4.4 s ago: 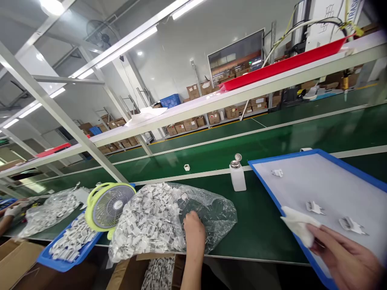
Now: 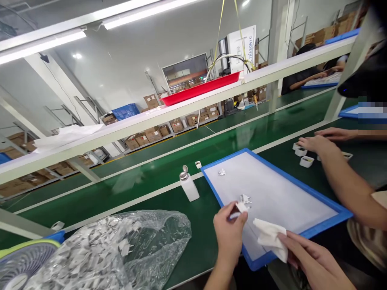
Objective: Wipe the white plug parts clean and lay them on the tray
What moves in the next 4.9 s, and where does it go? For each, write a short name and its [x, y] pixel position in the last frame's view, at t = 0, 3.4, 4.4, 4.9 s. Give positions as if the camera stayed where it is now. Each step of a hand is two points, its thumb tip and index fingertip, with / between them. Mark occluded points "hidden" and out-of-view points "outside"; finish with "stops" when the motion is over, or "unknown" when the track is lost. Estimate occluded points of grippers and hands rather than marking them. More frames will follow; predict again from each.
white wiping cloth: [271, 238] hidden [248, 231] [226, 228]
white two-pin plug part: [240, 209] [236, 220] [209, 230] [205, 235]
left hand: [247, 212]/[241, 203] [239, 224]/[245, 219] [201, 240]/[215, 235] [195, 209]/[184, 201]

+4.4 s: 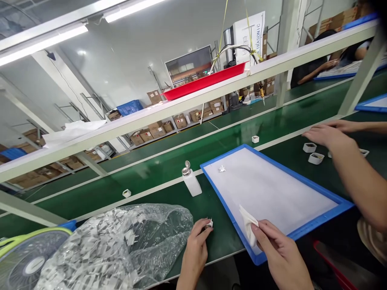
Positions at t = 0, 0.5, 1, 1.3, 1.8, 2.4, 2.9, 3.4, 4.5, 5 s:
white wiping cloth: [249, 226] [226, 222] [224, 209] [219, 200] [208, 205] [210, 201] [210, 199] [215, 198] [229, 238] [216, 224]
white two-pin plug part: [210, 223] [206, 228] [206, 228] [206, 228] [206, 228] [206, 228] [206, 228] [206, 228] [207, 229] [209, 236]
white dispenser bottle with metal cap: [192, 182] [192, 182] [190, 179] [193, 183] [185, 198] [187, 192] [189, 190] [191, 185] stops
left hand: [202, 233]/[216, 229] [197, 203]/[185, 195] [196, 185]/[189, 176] [195, 194]/[191, 176] [178, 208]/[184, 188] [177, 199]/[189, 181] [180, 198]/[191, 179] [195, 193]/[191, 179] [207, 235]/[209, 226] [204, 239]/[208, 233]
right hand: [250, 226]/[255, 241] [229, 218]/[224, 218] [221, 207]/[223, 210] [214, 192]/[217, 193] [208, 198]/[205, 196] [212, 190]/[210, 189] [213, 186]/[210, 186] [216, 192]/[215, 189] [229, 238]/[227, 238] [220, 240]/[217, 223]

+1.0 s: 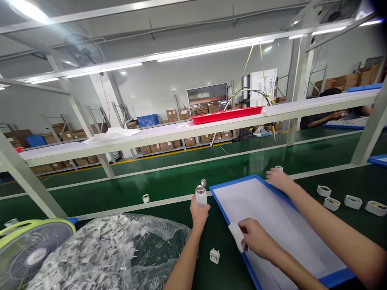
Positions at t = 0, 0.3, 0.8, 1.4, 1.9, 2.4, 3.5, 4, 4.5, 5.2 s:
white wiping cloth: [236, 236] [232, 226] [223, 227] [223, 224] [222, 222] [229, 221] [241, 271] [227, 253] [220, 272] [231, 270]
white two-pin plug part: [215, 256] [215, 256] [215, 256] [215, 256] [215, 256] [215, 256] [216, 257] [217, 265] [214, 265] [217, 269]
white dispenser bottle with metal cap: [201, 198] [207, 202] [198, 215] [202, 209] [203, 208] [203, 204] stops
left hand: [207, 205]/[201, 194] [208, 214]/[205, 194] [190, 224]/[198, 204] [193, 213]/[205, 199] [195, 214]/[207, 197] [205, 213]/[203, 198] [215, 264]/[217, 255] [211, 269]/[215, 262] [208, 268]/[218, 259] [213, 272]/[217, 260]
right hand: [233, 233]/[236, 238] [227, 216]/[230, 218] [224, 219]/[221, 217] [227, 213]/[224, 211] [227, 209]/[223, 209] [231, 216]/[229, 212] [242, 270]/[239, 272] [230, 273]/[228, 250] outside/[216, 274] [234, 287]/[226, 267]

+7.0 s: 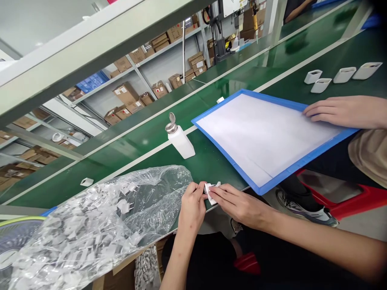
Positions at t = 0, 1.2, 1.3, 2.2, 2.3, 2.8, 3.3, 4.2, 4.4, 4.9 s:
white wiping cloth: [212, 192] [211, 192] [211, 190] [210, 192] [211, 193] [213, 180] [214, 189] [211, 186] stops
right hand: [223, 205]/[209, 195] [218, 206]/[206, 192] [217, 204]/[206, 190] [215, 208]/[204, 192] [214, 205]/[203, 190] [219, 193]/[209, 179] [218, 210]/[206, 196] [215, 204]/[204, 190] [214, 206]/[202, 192] unknown

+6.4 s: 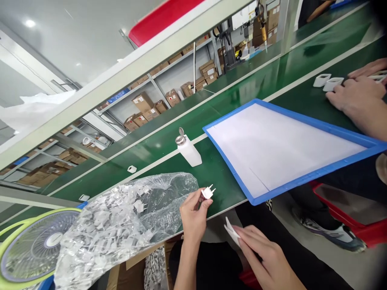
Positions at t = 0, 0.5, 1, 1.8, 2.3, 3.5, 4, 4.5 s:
white wiping cloth: [232, 232] [234, 221] [238, 208] [211, 193] [212, 196] [221, 199] [301, 162] [248, 179]
white two-pin plug part: [207, 193] [208, 199] [210, 209] [208, 196] [208, 198] [207, 178] [271, 132] [274, 131]

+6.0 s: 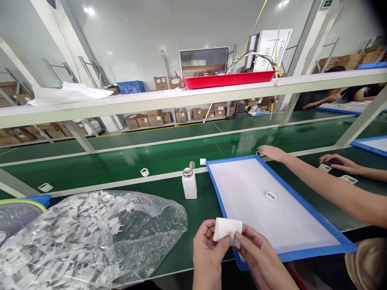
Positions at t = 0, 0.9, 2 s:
white wiping cloth: [228, 230] [220, 182] [220, 186]
white dispenser bottle with metal cap: [189, 184] [199, 174] [202, 171]
left hand: [232, 235]/[221, 224] [194, 183]/[198, 171] [192, 175]/[202, 164]
right hand: [236, 231]/[228, 228] [221, 176]/[218, 175] [229, 172]/[222, 171]

